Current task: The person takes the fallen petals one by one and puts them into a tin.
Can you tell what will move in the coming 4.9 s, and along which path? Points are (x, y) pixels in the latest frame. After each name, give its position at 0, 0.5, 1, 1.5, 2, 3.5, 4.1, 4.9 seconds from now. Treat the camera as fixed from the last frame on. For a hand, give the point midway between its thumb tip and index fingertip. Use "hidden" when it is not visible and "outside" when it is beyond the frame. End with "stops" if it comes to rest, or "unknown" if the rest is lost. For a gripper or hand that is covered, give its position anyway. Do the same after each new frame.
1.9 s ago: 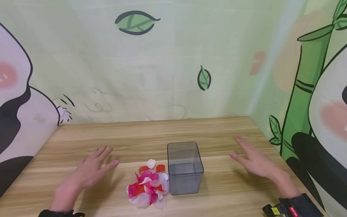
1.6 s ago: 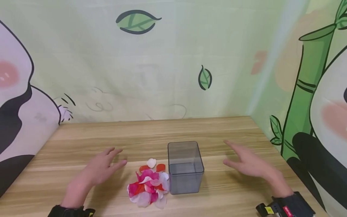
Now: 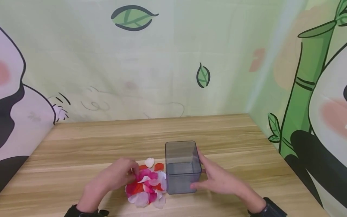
magenta petal: (143, 174) (142, 174) (140, 174) (138, 173) (139, 170) (136, 160) (139, 154) (164, 152)
left hand: (139, 172) (139, 172) (139, 170) (138, 169) (138, 165) (139, 156) (143, 154) (165, 151)

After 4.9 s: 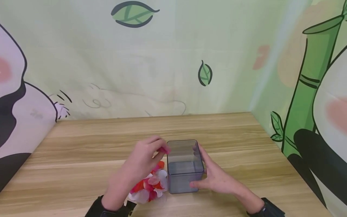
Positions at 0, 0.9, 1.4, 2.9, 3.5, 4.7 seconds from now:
magenta petal: (164, 150) (182, 189) stops
pale pink petal: (153, 180) (153, 180) (153, 180) (152, 160) (173, 152) hidden
left hand: (166, 150) (161, 153) (156, 178) (161, 157) (170, 153) (162, 164)

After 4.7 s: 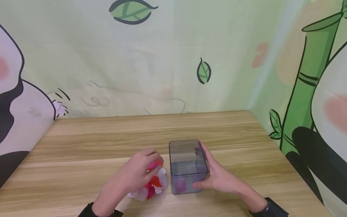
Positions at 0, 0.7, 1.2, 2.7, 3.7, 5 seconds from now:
pale pinkish-white petal: hidden hidden (163, 182) (153, 170) (180, 157) hidden
left hand: (161, 162) (160, 175) (160, 178) (156, 167) (173, 158) (145, 171)

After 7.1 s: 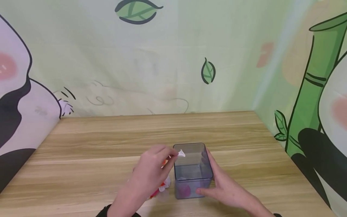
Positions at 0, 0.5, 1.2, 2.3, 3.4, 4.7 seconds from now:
white petal: (181, 154) (194, 182) stops
deep pink petal: (152, 179) (152, 179) (152, 179) (150, 174) (158, 162) (182, 183)
left hand: (174, 154) (177, 156) (154, 162) (153, 173) (158, 159) (178, 155)

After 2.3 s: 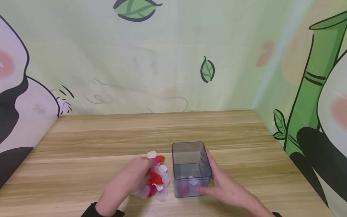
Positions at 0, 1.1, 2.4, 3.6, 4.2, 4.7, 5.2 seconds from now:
deep pink petal: (149, 173) (157, 161) (181, 181) stops
white petal: hidden (161, 187) (161, 187) (161, 187) (162, 179) (167, 161) (180, 158)
left hand: (152, 172) (157, 157) (177, 154) (159, 183) (159, 174) (164, 161) (176, 157)

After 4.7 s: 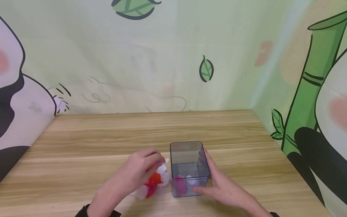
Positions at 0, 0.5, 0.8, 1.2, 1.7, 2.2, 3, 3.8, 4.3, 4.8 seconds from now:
white petal: (165, 160) (179, 158) (184, 169) stops
red petal: (156, 178) (156, 178) (156, 178) (156, 178) (156, 178) (157, 181) (157, 177) (156, 167) (173, 153) (182, 164)
left hand: (163, 160) (175, 157) (178, 161) (166, 154) (157, 173) (157, 178) (156, 171) (155, 160) (167, 150) (174, 153)

